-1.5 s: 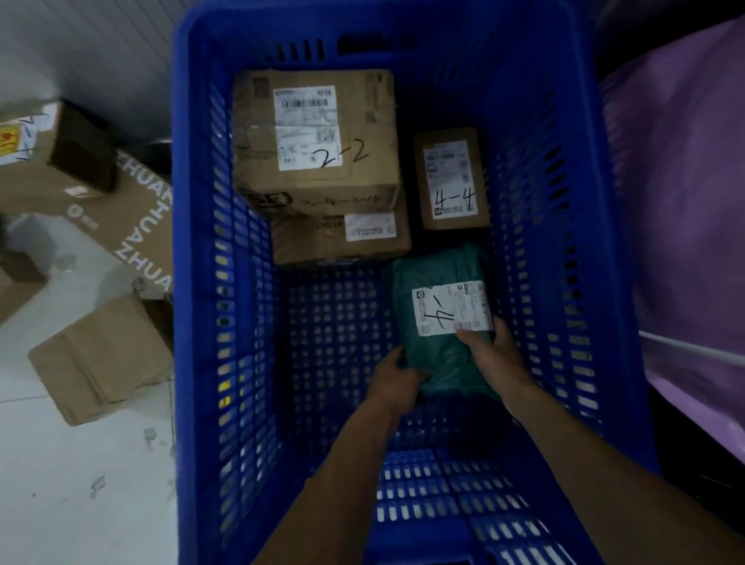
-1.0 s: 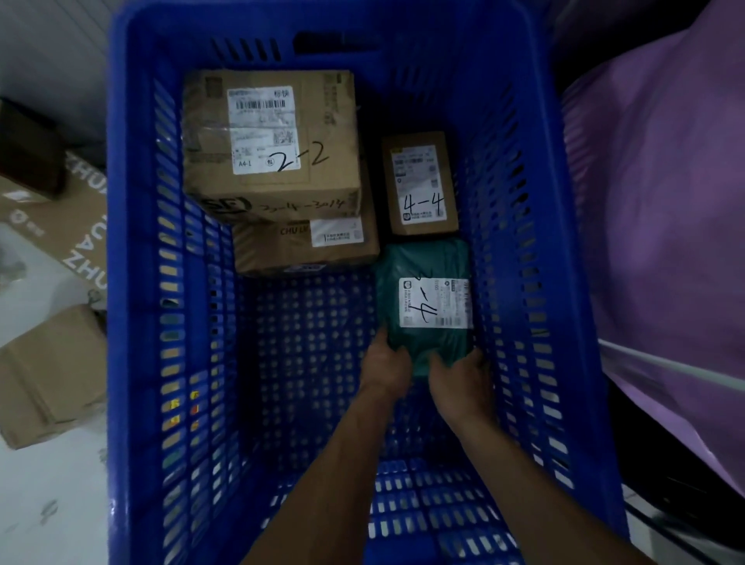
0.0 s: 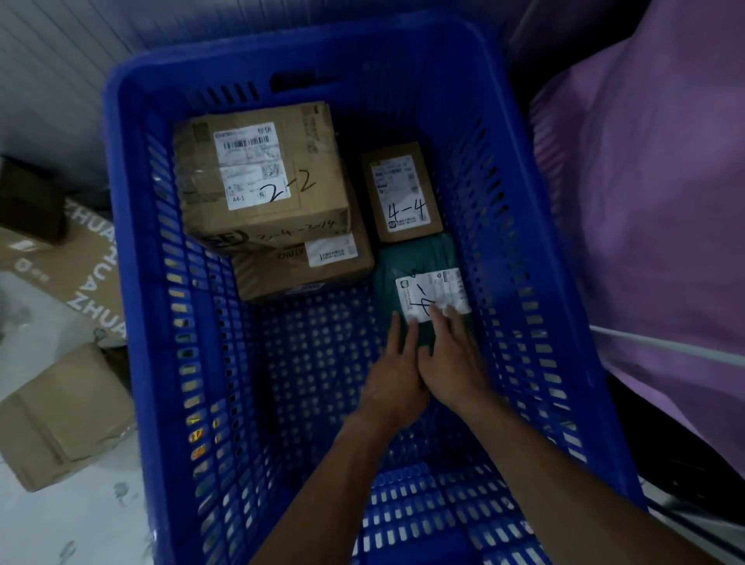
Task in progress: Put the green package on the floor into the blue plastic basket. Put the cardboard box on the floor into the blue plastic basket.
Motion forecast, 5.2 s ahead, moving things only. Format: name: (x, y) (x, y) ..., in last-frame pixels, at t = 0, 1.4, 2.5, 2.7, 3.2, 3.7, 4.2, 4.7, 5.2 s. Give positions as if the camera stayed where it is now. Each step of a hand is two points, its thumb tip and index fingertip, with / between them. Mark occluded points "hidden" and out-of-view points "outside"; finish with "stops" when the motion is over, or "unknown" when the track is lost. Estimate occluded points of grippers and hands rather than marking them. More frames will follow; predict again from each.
small green package with white label: (421, 287) (429, 304) stops
cardboard box marked 3-3: (63, 415) (63, 415) (63, 415) (57, 410) outside outside hidden (65, 562) (130, 468)

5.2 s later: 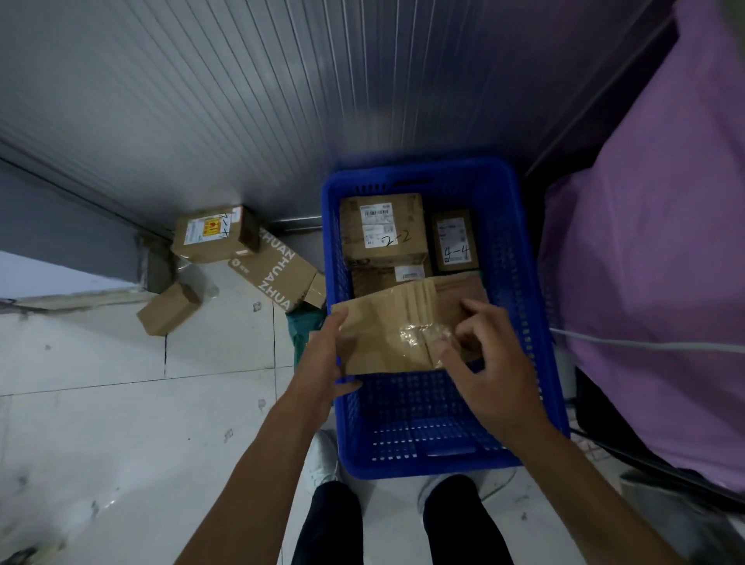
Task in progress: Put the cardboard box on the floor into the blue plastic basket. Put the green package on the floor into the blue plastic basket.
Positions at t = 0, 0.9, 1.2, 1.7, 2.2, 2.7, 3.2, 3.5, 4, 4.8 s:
cardboard box marked 3-3: (407, 324) (392, 303) (402, 310) (412, 314) (468, 273) (466, 250) (462, 231) (462, 231) (467, 242) (467, 242)
left hand: (348, 308)/(353, 325) (367, 312)/(344, 320) (364, 313)/(353, 312) (379, 280)/(364, 287) (449, 298)/(439, 277) (441, 278)/(435, 264) (456, 273)/(449, 264) (449, 273)/(450, 272) (419, 272)/(428, 279) (251, 334)/(265, 333)
right hand: (439, 342)/(456, 348) (431, 317)/(449, 332) (470, 296)/(468, 310) (455, 330)/(452, 330) (489, 287)/(513, 309) (480, 260)/(491, 289) (482, 244)/(476, 257) (485, 251)/(485, 263) (473, 246)/(465, 260) (300, 330)/(318, 338)

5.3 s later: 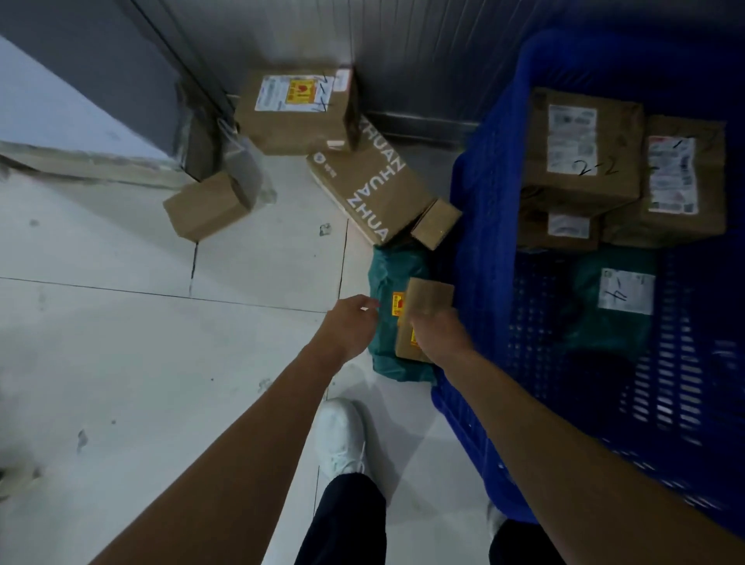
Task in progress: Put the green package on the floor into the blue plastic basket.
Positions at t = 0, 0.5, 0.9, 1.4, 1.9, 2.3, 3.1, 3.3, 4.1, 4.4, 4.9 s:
small cardboard box with yellow sticker: (424, 317) (418, 314) (384, 319) (330, 311) (310, 313) stops
long green package with yellow sticker: (393, 309) (393, 309) (393, 309) (393, 309) (389, 313) (395, 314) (373, 315) (385, 295) outside outside outside
left hand: (369, 318)/(381, 314) (403, 317)/(403, 318) (405, 316)/(368, 302) (356, 305)/(312, 299) (344, 295)/(321, 276) (394, 333)/(391, 321) (355, 314)/(339, 299) (353, 300)/(331, 277) (656, 296)/(639, 267) outside outside
right hand: (434, 322)/(425, 319) (414, 302)/(447, 304) (405, 290)/(404, 299) (356, 284)/(362, 280) (402, 285)/(420, 276) (399, 307)/(402, 310) (391, 324)/(383, 314) (405, 320)/(395, 299) outside/(740, 260) outside outside

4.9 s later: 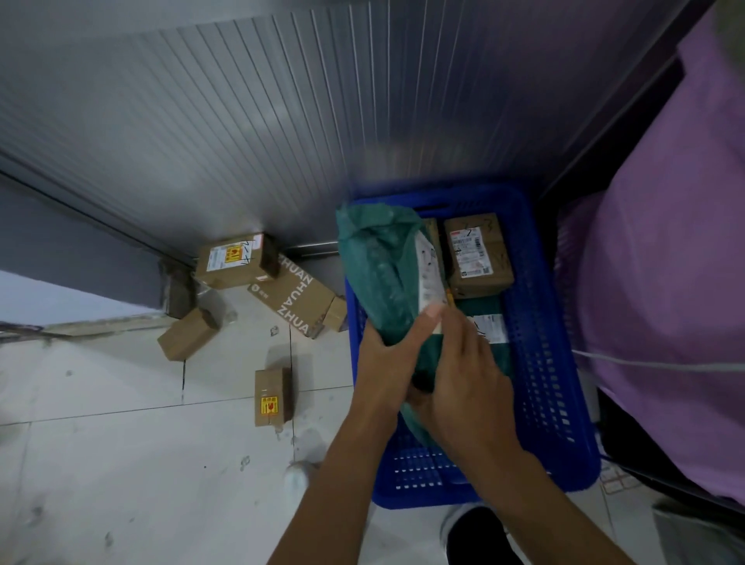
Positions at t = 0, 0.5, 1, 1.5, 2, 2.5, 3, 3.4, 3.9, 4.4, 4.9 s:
long green package with yellow sticker: (393, 303) (396, 343) (467, 349) (466, 326) (443, 363) (435, 382) (431, 369) (436, 362) (442, 359) (422, 351) (415, 345)
left hand: (439, 309)/(416, 300) (388, 324)/(405, 328) (458, 363)/(450, 355) (447, 334)/(414, 336) (418, 378)/(404, 360) (387, 367)/(388, 351) (385, 347)/(386, 337) (397, 330)/(378, 334) (402, 345)/(382, 354) (402, 346)/(376, 344) (396, 346)/(373, 327)
right hand: (394, 377)/(445, 310) (422, 351)/(439, 325) (470, 346)/(461, 352) (477, 333)/(456, 330) (516, 348)/(532, 343) (499, 344)/(482, 339) (502, 331)/(474, 340) (468, 345)/(490, 343) (464, 345)/(485, 343) (448, 342)/(460, 335) (436, 335)/(452, 323)

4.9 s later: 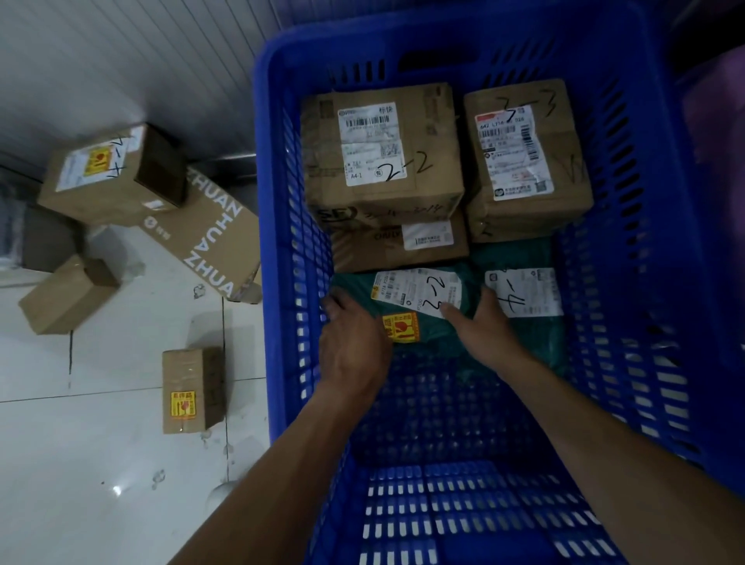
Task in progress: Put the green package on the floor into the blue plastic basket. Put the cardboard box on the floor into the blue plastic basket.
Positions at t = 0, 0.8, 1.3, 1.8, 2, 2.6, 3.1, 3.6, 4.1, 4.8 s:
ZHUANZHUAN printed cardboard box: (207, 234) (207, 234) (207, 234) (207, 234) (207, 234) (207, 234) (207, 234) (202, 230) (194, 232) (161, 280)
left hand: (371, 320)/(332, 286) (390, 344)/(358, 299) (396, 348)/(361, 298) (411, 352)/(382, 309) (418, 365)/(389, 320) (109, 407)/(148, 374) (84, 343)/(129, 346) (192, 287)/(192, 284) (190, 269)/(197, 269) (134, 318)/(153, 313)
right hand: (442, 300)/(469, 281) (449, 347)/(435, 317) (434, 328)/(429, 295) (454, 336)/(455, 316) (465, 348)/(472, 329) (232, 390)/(270, 362) (163, 323)/(206, 294) (222, 273)/(265, 227) (239, 242)/(270, 218) (195, 294)/(208, 291)

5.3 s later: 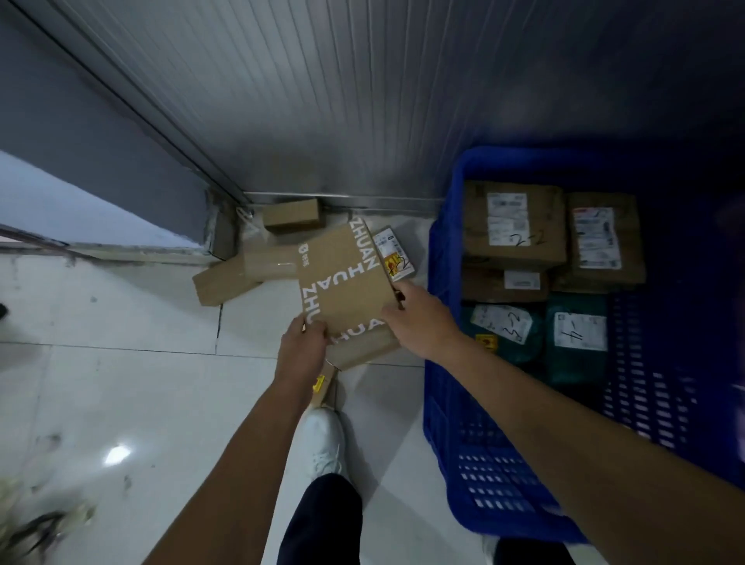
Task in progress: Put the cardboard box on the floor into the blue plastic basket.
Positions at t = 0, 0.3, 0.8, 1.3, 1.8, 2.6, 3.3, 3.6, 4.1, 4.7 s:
ZHUANZHUAN printed cardboard box: (348, 291) (381, 301) (607, 341) (683, 365) (645, 379) (714, 376) (681, 371) (652, 342) (689, 383) (598, 428)
left hand: (319, 322)/(326, 312) (333, 312)/(328, 303) (569, 394)/(533, 347) (589, 375)/(604, 348) (658, 379)/(561, 383) (660, 382)/(584, 376) (646, 368)/(657, 377) (693, 386)/(587, 356) (574, 384)/(502, 370) (559, 448)/(488, 429)
right hand: (383, 303)/(380, 295) (445, 318)/(434, 297) (742, 390)/(707, 362) (730, 447)/outside (721, 412)/(706, 379) outside/(721, 416) outside/(680, 442) outside/(687, 407) outside (670, 459)/(671, 441)

